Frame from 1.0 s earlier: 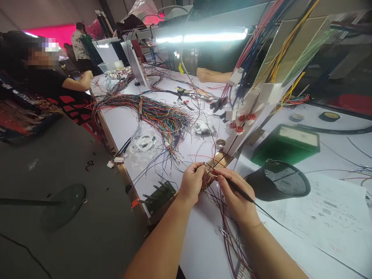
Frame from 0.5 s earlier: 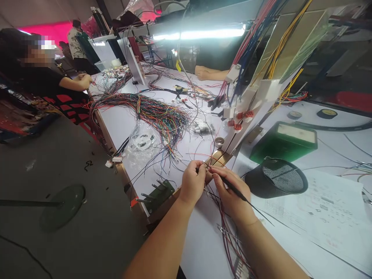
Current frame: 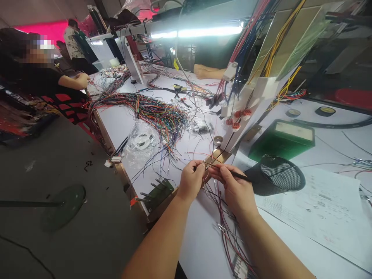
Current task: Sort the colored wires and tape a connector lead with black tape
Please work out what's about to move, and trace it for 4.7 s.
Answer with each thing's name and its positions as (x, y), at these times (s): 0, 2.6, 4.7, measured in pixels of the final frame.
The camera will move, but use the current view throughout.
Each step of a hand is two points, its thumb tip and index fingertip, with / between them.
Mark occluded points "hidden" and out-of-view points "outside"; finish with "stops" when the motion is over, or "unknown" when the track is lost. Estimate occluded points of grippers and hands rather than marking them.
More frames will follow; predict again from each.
multicolored wire harness: (226, 221) hidden outside
left hand: (205, 164)/(205, 165) outside outside

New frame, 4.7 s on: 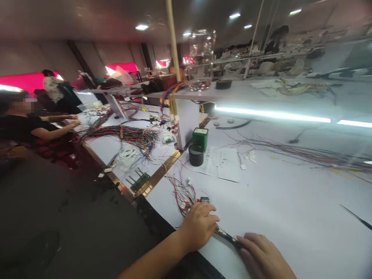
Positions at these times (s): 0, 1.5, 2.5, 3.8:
left hand: (217, 226)/(219, 221) (225, 231)/(223, 231) stops
right hand: (248, 253)/(238, 239) (242, 245)/(237, 241) (247, 258)/(239, 257) (243, 254)/(239, 259)

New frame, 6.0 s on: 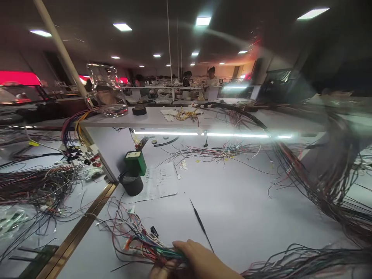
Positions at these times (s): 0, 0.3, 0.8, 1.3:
right hand: outside/(174, 243) (186, 264)/(176, 250) (182, 266)/(174, 247) (177, 262)/(170, 255)

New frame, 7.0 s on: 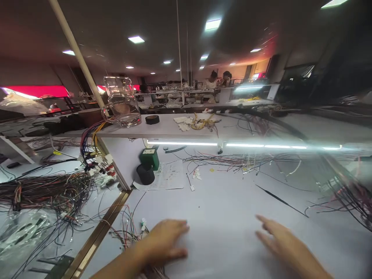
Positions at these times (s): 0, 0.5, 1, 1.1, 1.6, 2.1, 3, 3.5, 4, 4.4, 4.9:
multicolored wire harness: (139, 248) outside (233, 264) (244, 263) outside (212, 262) (221, 272) (226, 275) (216, 259) (225, 238) (232, 239)
left hand: (185, 257)/(189, 228) outside (154, 235)/(161, 225) (166, 248)/(171, 230) outside/(184, 265) (164, 250)/(165, 233) (189, 267)/(192, 246) outside/(196, 276) (180, 265)/(182, 256) (183, 232)/(195, 222) (196, 264)/(201, 253)
right hand: (263, 235)/(256, 218) outside outside outside/(361, 278) outside (240, 268)/(235, 250) (233, 241)/(229, 235) (220, 231)/(216, 219) (231, 276)/(222, 271) (248, 235)/(242, 226) (258, 259)/(256, 262)

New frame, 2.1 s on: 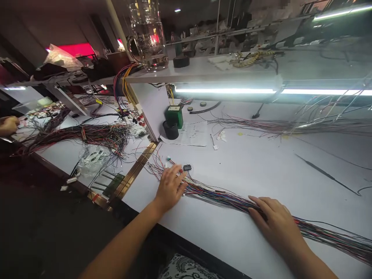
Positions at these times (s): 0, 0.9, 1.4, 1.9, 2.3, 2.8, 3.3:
multicolored wire harness: (227, 199) (234, 207) (238, 209) (230, 199) (244, 186) (251, 189) (258, 200)
left hand: (185, 184)/(186, 174) (205, 198)/(208, 187) (204, 211)/(210, 204) (197, 195)/(199, 191) (202, 175)/(215, 171) (211, 198)/(216, 193) (245, 215)/(250, 210)
right hand: (251, 210)/(249, 198) (251, 191)/(246, 187) (237, 182)/(235, 173) (241, 212)/(233, 207) (271, 190)/(265, 182) (274, 208)/(270, 209) (278, 233)/(264, 221)

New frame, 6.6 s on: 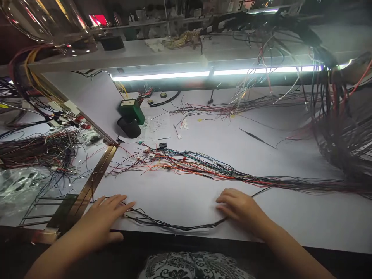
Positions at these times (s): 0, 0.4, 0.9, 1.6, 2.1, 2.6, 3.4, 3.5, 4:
black wire strand: (177, 228) (187, 233) stops
red wire strand: (209, 174) (212, 175) (204, 185) (197, 196) (201, 183) (269, 176) (187, 219) (187, 218) (186, 225)
left hand: (118, 226)/(136, 203) (173, 219)/(184, 208) (206, 196)/(208, 191) (176, 170)/(180, 168) (173, 167)/(178, 167) (175, 169)/(189, 170) (122, 174)/(126, 168) (137, 178)/(145, 170) (118, 193)/(121, 189)
right hand: (220, 204)/(217, 204) (236, 175)/(236, 179) (221, 198)/(216, 197) (215, 210)/(212, 211) (217, 193)/(211, 193) (261, 189)/(258, 189) (216, 236)/(223, 248) (215, 235)/(223, 248) (212, 235)/(221, 247)

